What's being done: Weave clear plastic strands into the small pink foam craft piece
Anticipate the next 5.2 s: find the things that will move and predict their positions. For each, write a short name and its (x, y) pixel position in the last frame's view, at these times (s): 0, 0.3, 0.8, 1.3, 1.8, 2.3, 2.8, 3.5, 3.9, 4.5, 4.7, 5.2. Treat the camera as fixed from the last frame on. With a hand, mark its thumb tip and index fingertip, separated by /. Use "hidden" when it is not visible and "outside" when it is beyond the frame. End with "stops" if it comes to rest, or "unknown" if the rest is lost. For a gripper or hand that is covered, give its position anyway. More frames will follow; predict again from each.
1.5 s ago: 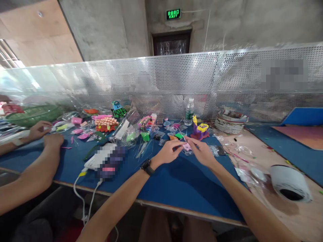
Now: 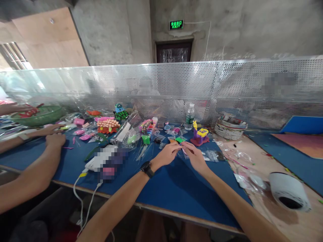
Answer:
left hand: (180, 148)/(185, 150) (179, 148)/(184, 150) (177, 151)/(184, 155) (178, 153)/(185, 156) (181, 154)/(184, 155) (187, 159)/(188, 159) (187, 157)/(188, 159) (183, 155)/(183, 156) (185, 154)/(185, 158) (181, 153)/(181, 158) stops
right hand: (183, 147)/(180, 143) (183, 147)/(184, 144) (182, 148)/(182, 145) (185, 149)/(184, 144) (187, 145)/(185, 147) (185, 145)/(184, 148) (184, 147)/(187, 151) (182, 148)/(182, 151) (185, 147)/(189, 153) (184, 153)/(188, 161) (185, 154)/(187, 160) (183, 150)/(189, 160)

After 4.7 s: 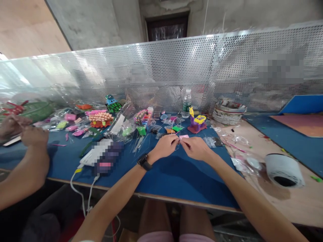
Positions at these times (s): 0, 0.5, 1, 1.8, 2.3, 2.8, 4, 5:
left hand: (178, 139)/(178, 145) (178, 140)/(179, 144) (179, 139)/(179, 146) (177, 139)/(177, 143) (179, 141)/(180, 147) (182, 140)/(183, 144) (182, 140)/(182, 145) (178, 137)/(180, 137)
right hand: (182, 143)/(184, 149) (179, 139)/(185, 148) (182, 137)/(180, 149) (179, 137)/(183, 144) (182, 139)/(191, 152) (183, 135)/(192, 147) (184, 133)/(182, 132) (183, 134)/(180, 132)

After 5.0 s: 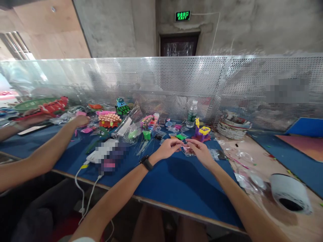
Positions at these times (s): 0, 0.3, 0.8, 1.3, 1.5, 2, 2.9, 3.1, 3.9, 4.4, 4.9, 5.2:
left hand: (183, 145)/(185, 146) (184, 146)/(186, 146) (186, 149)/(187, 149) (185, 146)/(175, 138) (186, 146)/(183, 140) (184, 146)/(182, 144) (185, 151)/(184, 149) (185, 152)/(182, 152) (184, 148)/(184, 144) (184, 151)/(184, 142) (182, 142)/(183, 141) (182, 141)/(184, 142)

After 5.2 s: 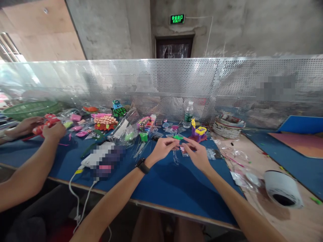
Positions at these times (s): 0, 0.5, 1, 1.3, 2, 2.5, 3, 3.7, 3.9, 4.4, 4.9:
left hand: (179, 141)/(180, 143) (173, 136)/(173, 143) (175, 137)/(177, 144) (176, 138)/(181, 140) (178, 144)/(181, 146) (178, 143)/(181, 143) (178, 142)/(182, 141) (179, 145)/(181, 144) (179, 144)/(181, 145) (180, 147)/(182, 143) (180, 147)/(183, 144)
right hand: (183, 144)/(182, 140) (178, 148)/(176, 147) (178, 146)/(179, 148) (181, 143)/(179, 140) (182, 144)/(180, 147) (184, 144)/(181, 141) (182, 146)/(181, 141) (181, 147)/(180, 145) (181, 147)/(180, 145) (182, 146)/(181, 143) (187, 143)/(183, 142)

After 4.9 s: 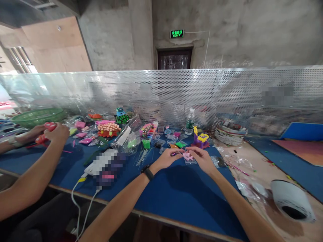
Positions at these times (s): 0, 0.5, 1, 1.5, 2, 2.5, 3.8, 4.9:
clear plastic strand: (184, 152) (185, 151) (185, 155) (184, 153) (184, 152) (184, 151) (190, 146) (202, 145)
red striped toy tiger: (45, 134) (45, 134) (45, 134) (45, 134) (45, 134) (45, 134) hidden (160, 135)
right hand: (190, 150)/(186, 149) (189, 151)/(186, 150) (187, 156)/(184, 155) (186, 155)/(185, 155) (188, 153)/(187, 153) (185, 153)/(184, 156) (188, 151)/(188, 156) (202, 146)/(201, 147)

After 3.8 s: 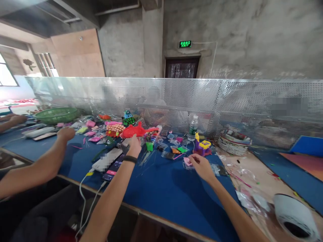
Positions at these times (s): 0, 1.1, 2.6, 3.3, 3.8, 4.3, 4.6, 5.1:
clear plastic strand: (191, 152) (203, 152) (202, 152) (204, 153) stops
red striped toy tiger: hidden (164, 138) hidden (165, 158) (163, 162) (165, 160) (152, 160) (152, 160)
right hand: (189, 156)/(189, 161) (203, 153)/(202, 153) (205, 154)/(204, 157) stops

